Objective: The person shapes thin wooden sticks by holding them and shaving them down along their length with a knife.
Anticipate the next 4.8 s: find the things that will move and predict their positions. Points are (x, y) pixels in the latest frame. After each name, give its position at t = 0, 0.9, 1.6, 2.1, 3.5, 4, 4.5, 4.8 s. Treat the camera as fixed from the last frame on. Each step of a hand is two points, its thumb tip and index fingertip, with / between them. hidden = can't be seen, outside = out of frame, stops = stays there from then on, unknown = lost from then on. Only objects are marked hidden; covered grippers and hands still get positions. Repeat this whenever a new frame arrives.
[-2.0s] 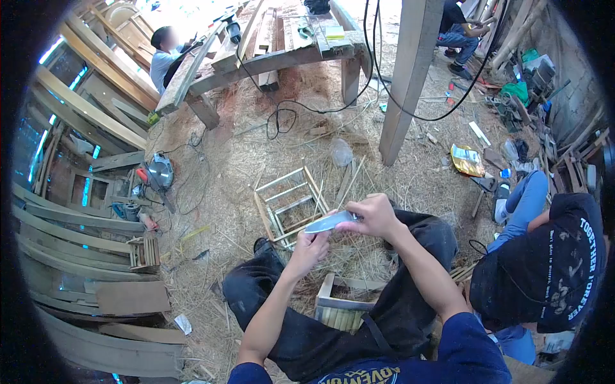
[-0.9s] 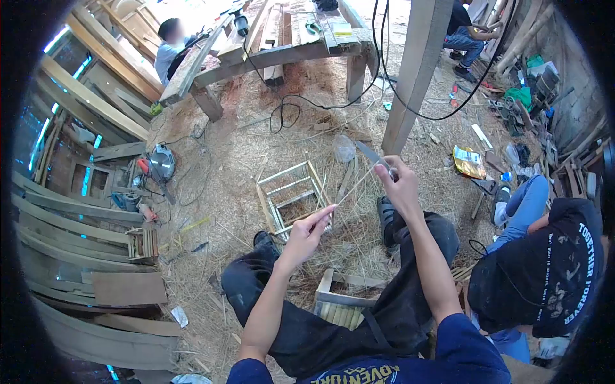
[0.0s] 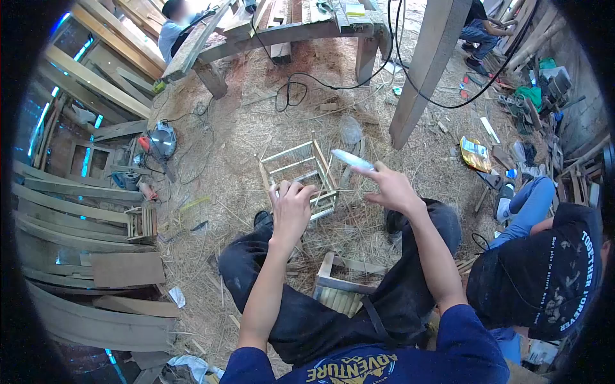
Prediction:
steel knife with dark handle: (359, 163) (345, 189) (346, 159) (324, 183) (325, 193) (329, 192) (336, 184) (360, 162)
thin wooden stick: (285, 195) (332, 187) (339, 184) (334, 191) (325, 179) (324, 179) (323, 179) (335, 193)
left hand: (308, 196)/(314, 190) (330, 182)/(332, 179) (334, 186)/(337, 184) (334, 187)/(339, 175) (326, 199)/(329, 186) (327, 200)/(331, 193) (326, 196)/(331, 188) (327, 206)/(332, 193)
right hand: (369, 195)/(357, 167) (338, 192)/(336, 193) (358, 174)/(357, 160) (341, 192)/(340, 180) (347, 196)/(340, 189) (344, 196)/(341, 188) (353, 183)/(349, 175) (374, 168)/(373, 162)

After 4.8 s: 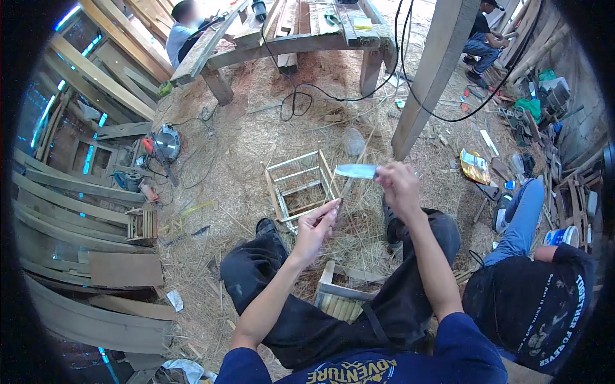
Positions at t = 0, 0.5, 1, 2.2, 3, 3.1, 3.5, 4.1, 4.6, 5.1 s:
steel knife with dark handle: (366, 172) (365, 160) (362, 169) (340, 197) (353, 174) (337, 196) (333, 198) (339, 184) (337, 181) (326, 187)
thin wooden stick: (341, 202) (340, 201) (341, 211) (347, 191) (346, 188) (336, 182) (334, 181) (329, 188) (327, 194) (332, 179)
left hand: (334, 213)/(338, 201) (334, 214)/(338, 203) (338, 217)/(341, 211) (341, 197)/(343, 188) (340, 203)/(346, 194) (339, 206)/(345, 197) (330, 203)/(337, 191) (328, 207)/(336, 195) (325, 210)/(334, 197) (332, 199)/(341, 196)
right hand: (379, 178)/(379, 172) (373, 170)/(379, 150) (371, 180)/(372, 163) (349, 206)/(354, 170) (362, 185)/(370, 153) (352, 203)/(351, 173) (344, 205)/(343, 183) (347, 193)/(349, 172) (346, 190)/(348, 168) (340, 196)/(338, 182)

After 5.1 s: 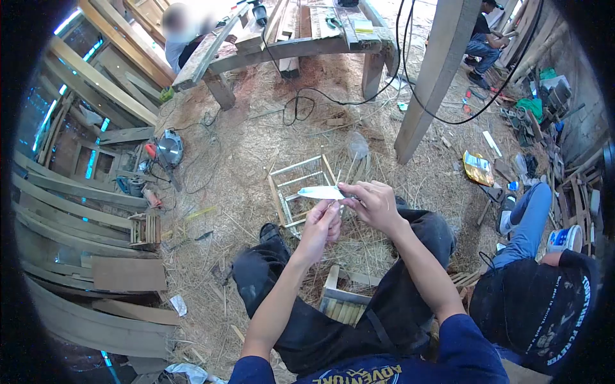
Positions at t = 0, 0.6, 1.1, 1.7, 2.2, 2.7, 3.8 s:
steel knife with dark handle: (331, 193) (355, 181) (367, 158) (367, 157) (372, 160) (408, 157) (353, 208)
thin wooden stick: (336, 184) (345, 198) (347, 195) (342, 197) (343, 205) (350, 205) (354, 193)
right hand: (345, 202)/(343, 187) (360, 193)/(370, 156) (370, 169)/(385, 139) (371, 171)/(381, 151) (372, 175)/(370, 172) (394, 164)/(396, 169) (353, 216)/(365, 187)

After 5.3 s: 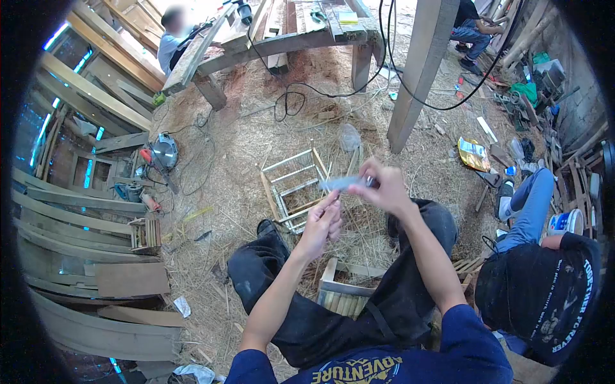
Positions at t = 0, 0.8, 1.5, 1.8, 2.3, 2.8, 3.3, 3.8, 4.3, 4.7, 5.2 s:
steel knife with dark handle: (350, 182) (347, 196) (350, 189) (348, 193) (361, 170) (345, 191) (345, 189) (353, 178) (354, 178) (356, 172) (342, 203)
left hand: (339, 204)/(344, 188) (343, 202)/(346, 185) (341, 201)/(343, 206) (339, 200)/(344, 185) (341, 201)/(346, 186) (337, 201)/(340, 187) (335, 202)/(341, 203) (335, 202)/(339, 203) (340, 204)/(347, 194) (338, 203)/(346, 191) (338, 205)/(343, 185)
right hand: (349, 192)/(364, 176) (348, 200)/(362, 180) (349, 196)/(364, 177) (347, 201)/(361, 182) (355, 177)/(371, 165) (346, 198)/(355, 181) (345, 198)/(359, 182) (349, 193)/(366, 182) (350, 191)/(368, 179) (349, 184)/(365, 173) (341, 212)/(350, 193)

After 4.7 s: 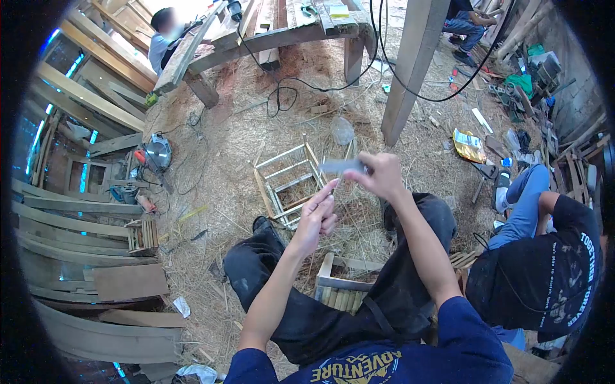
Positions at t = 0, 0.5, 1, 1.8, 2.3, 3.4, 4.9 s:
steel knife with dark handle: (349, 166) (335, 198) (342, 179) (336, 186) (337, 191) (333, 189) (326, 192)
thin wooden stick: (337, 181) (338, 177) (333, 168) (337, 171) (339, 178) (336, 169) (335, 174)
left hand: (331, 198)/(338, 186) (331, 200)/(335, 179) (326, 190)/(332, 173) (328, 193)/(331, 176) (333, 199)/(339, 184) (326, 195)/(331, 179) (324, 197)/(327, 182)
right hand: (342, 178)/(358, 167) (335, 207)/(344, 187) (341, 189)/(359, 174) (336, 195)/(349, 175) (337, 198)/(352, 182) (332, 200)/(345, 182) (328, 204)/(342, 183)

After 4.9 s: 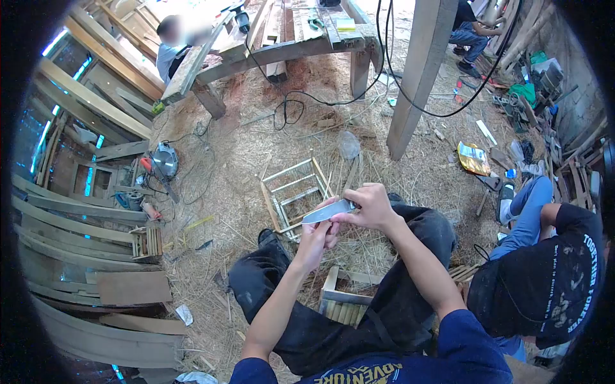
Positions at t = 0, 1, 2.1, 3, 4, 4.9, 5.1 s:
steel knife with dark handle: (333, 209) (344, 213) (341, 203) (352, 198) (362, 171) (340, 201) (331, 201)
thin wooden stick: (342, 192) (344, 200) (319, 197) (352, 187) (345, 195) (324, 193) (325, 191)
left hand: (331, 214)/(334, 200) (339, 217)/(344, 201) (313, 213)/(317, 198) (342, 214)/(349, 201) (339, 214)/(343, 198) (330, 213)/(333, 198) (323, 211)/(325, 197)
right hand: (335, 221)/(348, 200) (344, 225)/(359, 204) (339, 211)/(360, 198) (348, 210)/(364, 198) (352, 190)/(372, 183) (338, 211)/(360, 201) (330, 212)/(346, 198)

